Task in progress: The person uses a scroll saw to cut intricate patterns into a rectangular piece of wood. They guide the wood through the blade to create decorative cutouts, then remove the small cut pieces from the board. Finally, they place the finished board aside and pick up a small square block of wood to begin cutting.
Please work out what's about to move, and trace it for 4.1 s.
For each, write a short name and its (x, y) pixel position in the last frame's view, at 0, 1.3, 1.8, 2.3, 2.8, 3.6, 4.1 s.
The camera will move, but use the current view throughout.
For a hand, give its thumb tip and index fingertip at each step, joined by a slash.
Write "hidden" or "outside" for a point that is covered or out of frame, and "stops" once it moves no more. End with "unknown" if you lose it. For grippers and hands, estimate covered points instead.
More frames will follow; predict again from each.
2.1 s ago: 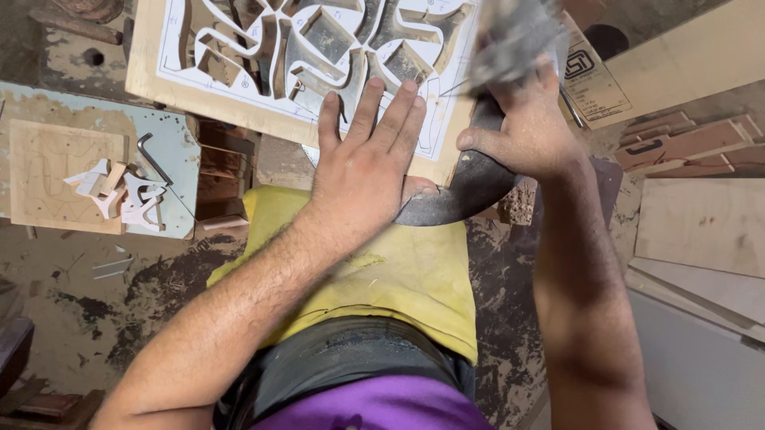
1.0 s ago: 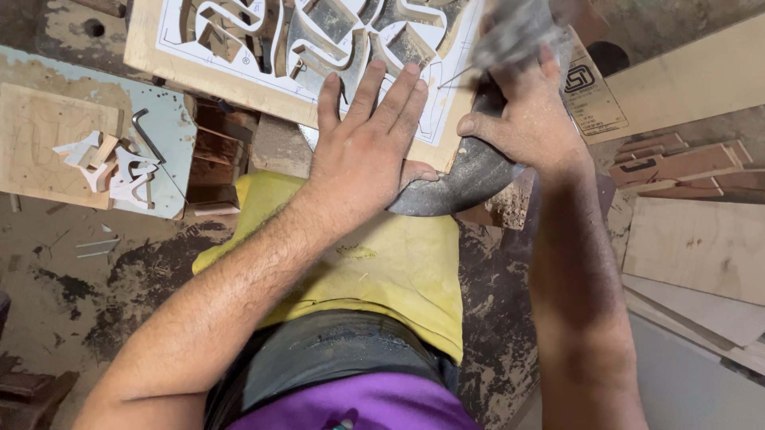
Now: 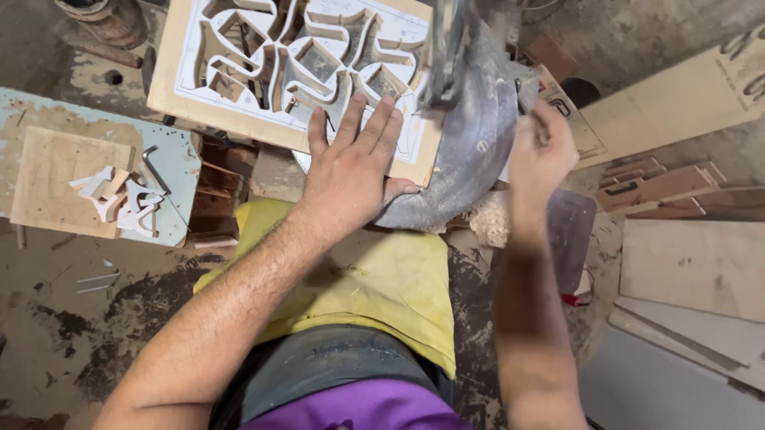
wooden fretwork board with white paper pattern: (305, 66) (311, 64) (296, 29) (306, 49) (319, 78) (359, 75) (315, 79)
small white-topped wooden cutout: hidden hidden hidden hidden (145, 248) (100, 192) hidden
left hand: (413, 189)/(394, 113) (156, 61)/(197, 73) (78, 94)/(159, 69) (369, 166)/(378, 153) (155, 245)/(142, 237) (107, 203)/(91, 195) (263, 197)/(264, 185)
right hand: (522, 121)/(534, 104) (393, 191)/(415, 148) (417, 165)/(435, 124) (416, 164)/(428, 122) (411, 181)/(442, 149) (432, 188)/(458, 158) (401, 187)/(435, 160)

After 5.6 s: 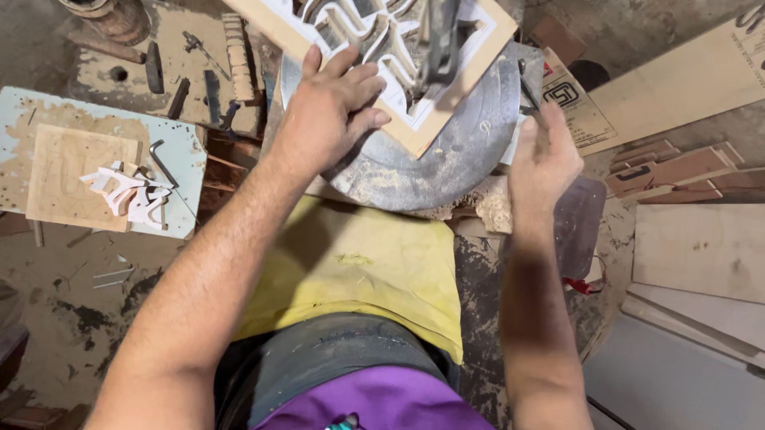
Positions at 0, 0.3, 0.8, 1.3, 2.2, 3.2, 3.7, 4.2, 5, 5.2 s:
wooden fretwork board with white paper pattern: (377, 33) (406, 33) (415, 31) (423, 36) (318, 29) (316, 33) (307, 24) (308, 38) (333, 188) (334, 186)
left hand: (383, 122)/(380, 85) (384, 110)/(389, 72) (387, 89)/(395, 52) (390, 86)/(398, 49) (395, 117)/(378, 83) (391, 120)/(381, 84) (386, 117)/(378, 86) outside (242, 260)/(258, 252) (245, 256)/(260, 255)
right hand: (531, 122)/(554, 99) (403, 141)/(453, 85) (400, 130)/(455, 80) (402, 130)/(455, 83) (439, 135)/(448, 91) (448, 128)/(452, 67) (419, 146)/(452, 105) (421, 148)/(451, 107) (434, 123)/(426, 95) (437, 119)/(426, 78)

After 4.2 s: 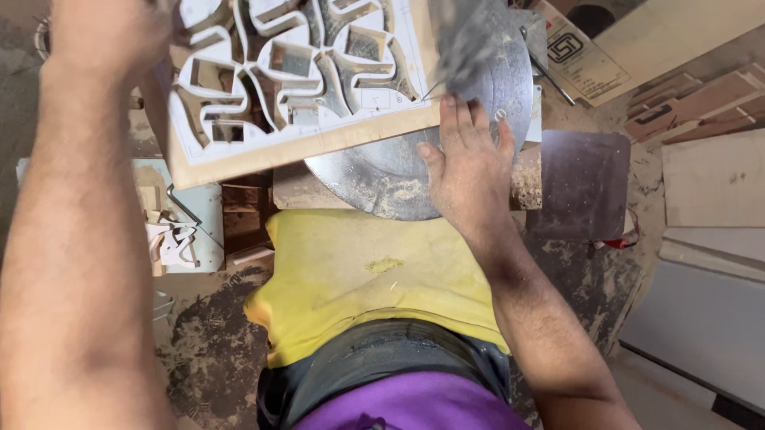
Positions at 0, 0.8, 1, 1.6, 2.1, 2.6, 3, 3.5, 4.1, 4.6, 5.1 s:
wooden fretwork board with white paper pattern: (287, 60) (339, 208) (340, 207) (344, 194) (342, 199) (342, 200) (330, 194) (275, 58) (376, 22) (359, 35) (325, 22)
left hand: outside (264, 297)/(279, 284) (266, 292)/(282, 285) (268, 282)/(277, 273) (266, 288)/(272, 275) (263, 284)/(270, 280) (245, 267)/(254, 261) (321, 166)/(287, 116) (363, 99)/(371, 47) (365, 130)/(372, 78) (420, 106)/(408, 69)
right hand: (425, 150)/(449, 101) (434, 121)/(420, 93) (436, 117)/(417, 75) (443, 109)/(428, 70) (509, 104)/(533, 86) (518, 114)/(535, 78) (432, 130)/(437, 62) (379, 136)/(437, 96) (372, 163)/(417, 130) (500, 83)/(513, 59) outside

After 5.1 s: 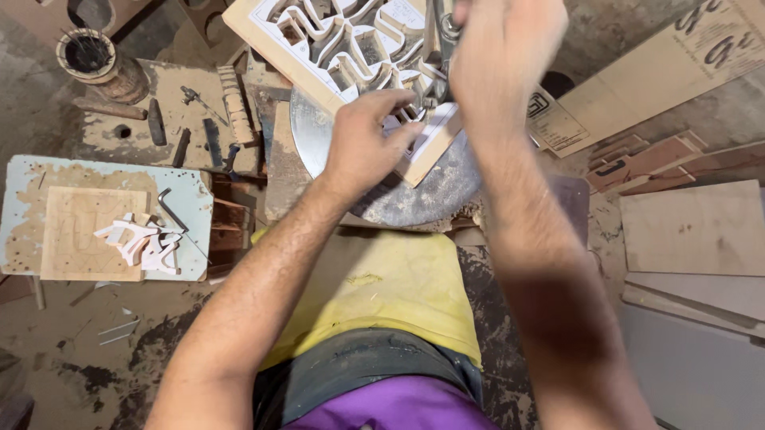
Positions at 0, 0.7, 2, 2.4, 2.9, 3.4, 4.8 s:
wooden fretwork board with white paper pattern: (356, 54) (356, 54) (373, 46) (400, 25) (401, 25) (402, 27) (358, 56)
left hand: (420, 125)/(411, 96) (426, 122)/(419, 113) (302, 49)/(306, 41) (313, 21)/(328, 20) (317, 23)/(331, 16) (316, 27)/(324, 21) (420, 117)/(415, 80)
right hand: (498, 1)/(476, 24) (422, 52)/(464, 24) (491, 157)/(442, 134) (497, 127)/(437, 99) (471, 147)/(428, 107) (470, 152)/(437, 100) (484, 20)/(497, 22)

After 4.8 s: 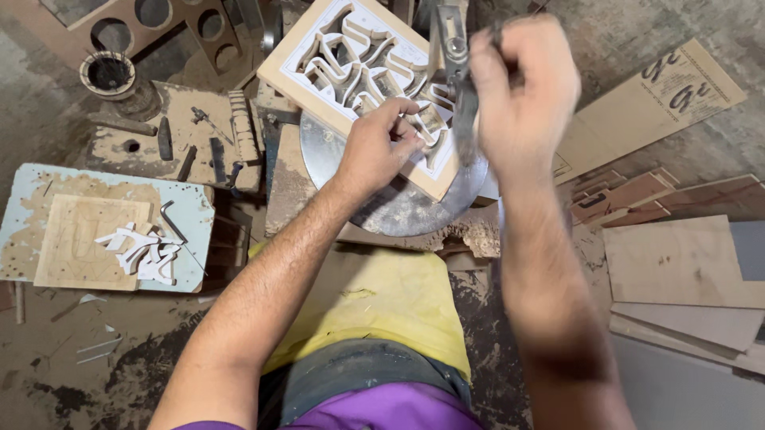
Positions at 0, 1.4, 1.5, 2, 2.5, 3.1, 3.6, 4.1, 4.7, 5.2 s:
wooden fretwork board with white paper pattern: (365, 86) (343, 88) (322, 121) (368, 204) (359, 205) (359, 191) stops
left hand: (418, 141)/(414, 109) (363, 167)/(349, 146) (361, 181)/(350, 166) (386, 124)/(395, 97) (391, 133)/(402, 104) (395, 128)/(407, 101) stops

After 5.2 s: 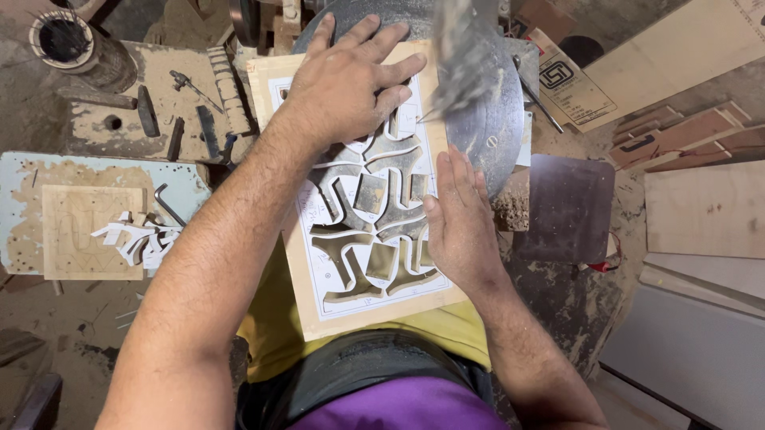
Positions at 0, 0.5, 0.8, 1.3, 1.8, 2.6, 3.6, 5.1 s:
wooden fretwork board with white paper pattern: (356, 189) (357, 186) (360, 186) (365, 182) (370, 175) (428, 179) (471, 163) (470, 154)
left hand: (405, 96)/(418, 62) (404, 95)/(420, 60) (404, 93)/(420, 59) (404, 90)/(419, 59) (403, 86)/(415, 52) (381, 124)/(372, 77) (395, 122)/(400, 87) (393, 116)/(400, 81)
right hand: (431, 197)/(443, 154) (432, 197)/(444, 155) (432, 197)/(444, 154) (436, 193)/(447, 150) (441, 186)/(450, 140) (455, 150)/(459, 120) (456, 117)/(454, 102) (455, 105)/(450, 79)

